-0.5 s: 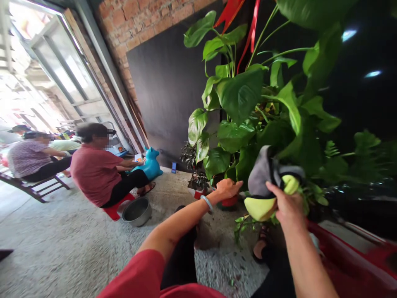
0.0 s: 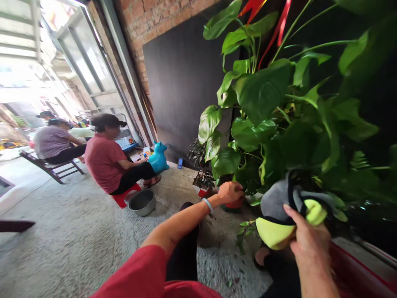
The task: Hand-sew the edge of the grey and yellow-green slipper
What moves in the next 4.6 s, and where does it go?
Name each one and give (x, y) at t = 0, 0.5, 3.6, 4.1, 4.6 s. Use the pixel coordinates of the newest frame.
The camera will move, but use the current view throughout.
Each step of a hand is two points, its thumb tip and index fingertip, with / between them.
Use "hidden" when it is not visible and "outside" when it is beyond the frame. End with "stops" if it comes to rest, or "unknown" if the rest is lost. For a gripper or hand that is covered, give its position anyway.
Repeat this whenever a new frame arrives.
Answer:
grey and yellow-green cloth: (287, 212) (251, 182) (261, 202) (245, 215) (220, 176)
left hand: (240, 193)/(243, 192) (224, 167)/(221, 169) (243, 178)/(247, 181) (237, 185)/(242, 187) (213, 169)/(216, 171)
right hand: (288, 205)/(301, 207) (244, 188)/(256, 188) (258, 197)/(264, 200) (245, 204)/(253, 208) (217, 176)/(225, 178)

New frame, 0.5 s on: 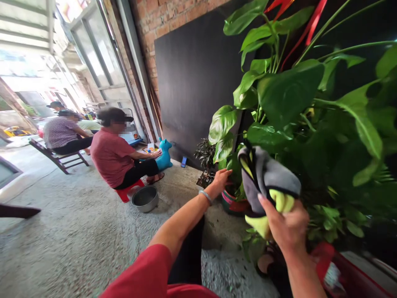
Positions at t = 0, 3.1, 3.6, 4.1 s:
grey and yellow-green cloth: (267, 189) (271, 209) (253, 221) (230, 178)
left hand: (234, 170)/(231, 171) (252, 182)/(255, 186) (244, 188)/(250, 192) (220, 170)/(223, 172)
right hand: (260, 194)/(272, 195) (268, 203)/(274, 207) (254, 210)/(261, 214) (227, 178)/(235, 181)

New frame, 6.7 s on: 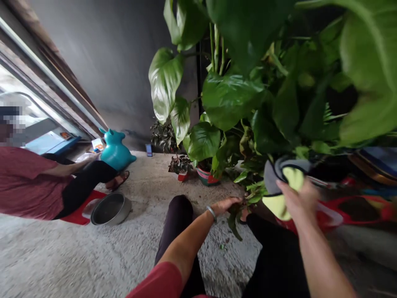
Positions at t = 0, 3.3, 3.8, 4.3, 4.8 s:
grey and yellow-green cloth: (282, 185) (245, 235) (240, 235) (248, 225) (248, 220)
right hand: (278, 183)/(285, 179) (246, 230)/(250, 225) (244, 246)/(245, 231) (263, 227)/(260, 215) unknown

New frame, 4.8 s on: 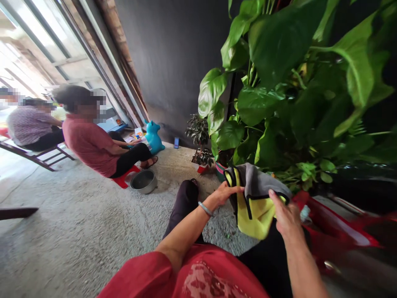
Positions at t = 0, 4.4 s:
grey and yellow-green cloth: (256, 199) (256, 176)
left hand: (241, 182)/(240, 183) (248, 158)/(250, 159)

